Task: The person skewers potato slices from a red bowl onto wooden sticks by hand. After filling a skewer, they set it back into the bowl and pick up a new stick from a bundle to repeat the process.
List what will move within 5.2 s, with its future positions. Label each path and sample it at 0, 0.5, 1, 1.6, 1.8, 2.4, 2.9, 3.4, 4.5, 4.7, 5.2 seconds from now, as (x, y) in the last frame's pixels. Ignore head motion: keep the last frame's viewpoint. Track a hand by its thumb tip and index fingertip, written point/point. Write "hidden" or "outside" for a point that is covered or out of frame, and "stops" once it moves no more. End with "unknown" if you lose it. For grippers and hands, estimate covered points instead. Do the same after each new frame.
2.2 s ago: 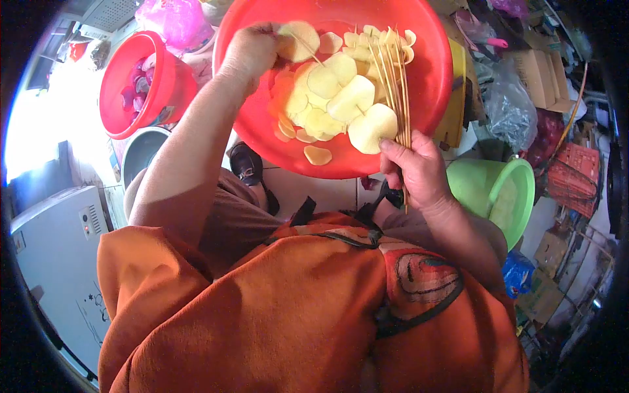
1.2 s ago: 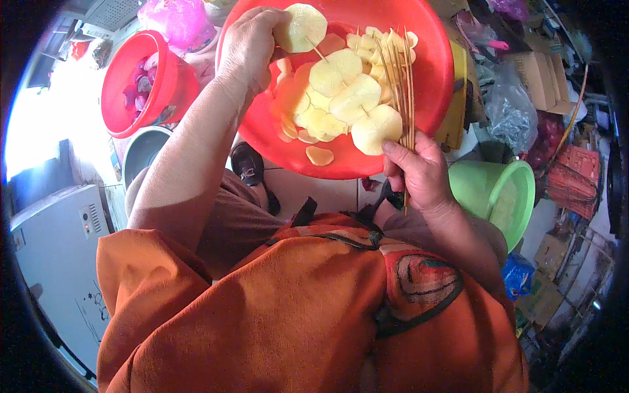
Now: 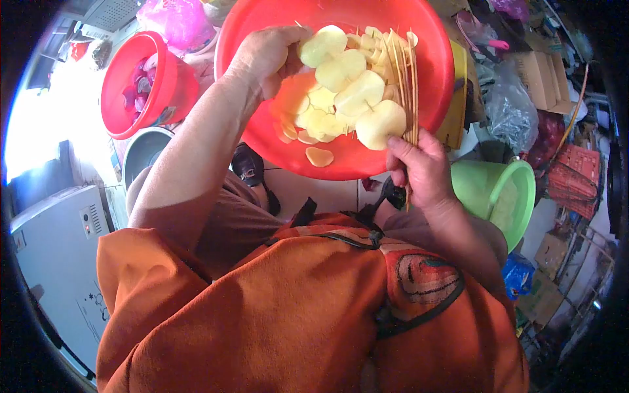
bundle of wooden sticks: (409, 108) (442, 103) (443, 98) (417, 101) (406, 101) (396, 95) (402, 104) (403, 102) (436, 124) (466, 132) (473, 130)
skewer of potato slices: (357, 90) (397, 70) (396, 72) (360, 78) (346, 81) (336, 78) (345, 86) (348, 84) (393, 90) (435, 81) (445, 84)
large potato slice: (323, 46) (370, 26) (370, 28) (328, 34) (312, 40) (303, 38) (315, 46) (320, 46) (376, 45) (427, 38) (443, 45)
small potato slice: (332, 43) (333, 43) (319, 26) (295, 2) (282, 12) (285, 18) (299, 27) (311, 29) (361, 29) (417, 18) (433, 27)
left hand: (303, 29)/(312, 35) (330, 48)/(318, 39) (336, 48)/(328, 39) (294, 8)/(299, 4) (280, 10)/(277, 4) (265, 10)/(275, 10) (286, 17)/(295, 21) (301, 24)/(308, 27) (371, 86)/(372, 81) (375, 80)/(359, 73) (379, 84)/(357, 65)
right hand: (394, 139)/(389, 140) (426, 120)/(419, 120) (429, 121)/(420, 121) (403, 133)/(394, 132) (393, 136)/(384, 134) (383, 133)/(377, 130) (386, 143)/(382, 143) (388, 138)/(384, 139) (417, 150)/(410, 153) (447, 142)/(436, 141) (455, 143)/(445, 146)

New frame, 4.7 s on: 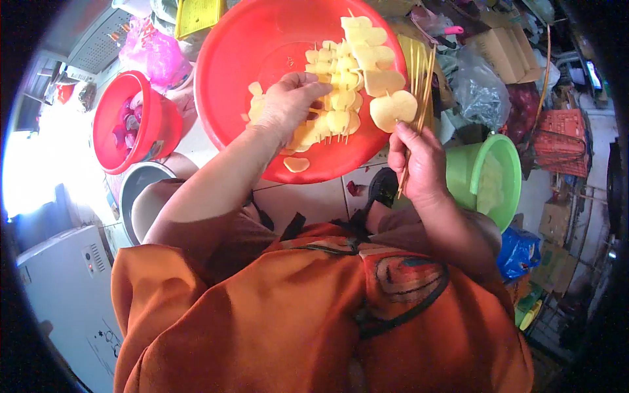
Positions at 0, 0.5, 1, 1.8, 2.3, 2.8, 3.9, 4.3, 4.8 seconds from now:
bundle of wooden sticks: (420, 110) (427, 108) (403, 119) (405, 127) (396, 117) (410, 96) (392, 80) (384, 79) (377, 74)
skewer of potato slices: (379, 72) (391, 73) (373, 87) (377, 92) (371, 90) (358, 90) (360, 89) (358, 96) (353, 102)
large potato slice: (366, 37) (383, 39) (369, 58) (372, 64) (370, 62) hidden hidden hidden hidden
small potato slice: (357, 23) (375, 26) (362, 44) (367, 50) (366, 48) hidden hidden hidden hidden
bunch of potato skewers: (337, 90) (337, 90) (337, 90) (337, 90) (337, 90) (337, 90) (340, 83) (351, 76) (341, 76)
left hand: (330, 84)/(318, 82) (339, 89)/(319, 77) (337, 94)/(323, 83) (337, 90)/(324, 81) (358, 92)/(329, 77) (351, 90)/(329, 72) (336, 63)/(329, 78) (368, 75)/(358, 69) (345, 96)/(351, 77)
right hand: (403, 123)/(394, 126) (412, 123)/(405, 129) (388, 135)/(381, 134) (391, 141)/(384, 141) (382, 140)/(372, 136) (396, 128)/(387, 112) (381, 100)/(377, 89) (379, 101)/(372, 101) (372, 98)/(363, 90)

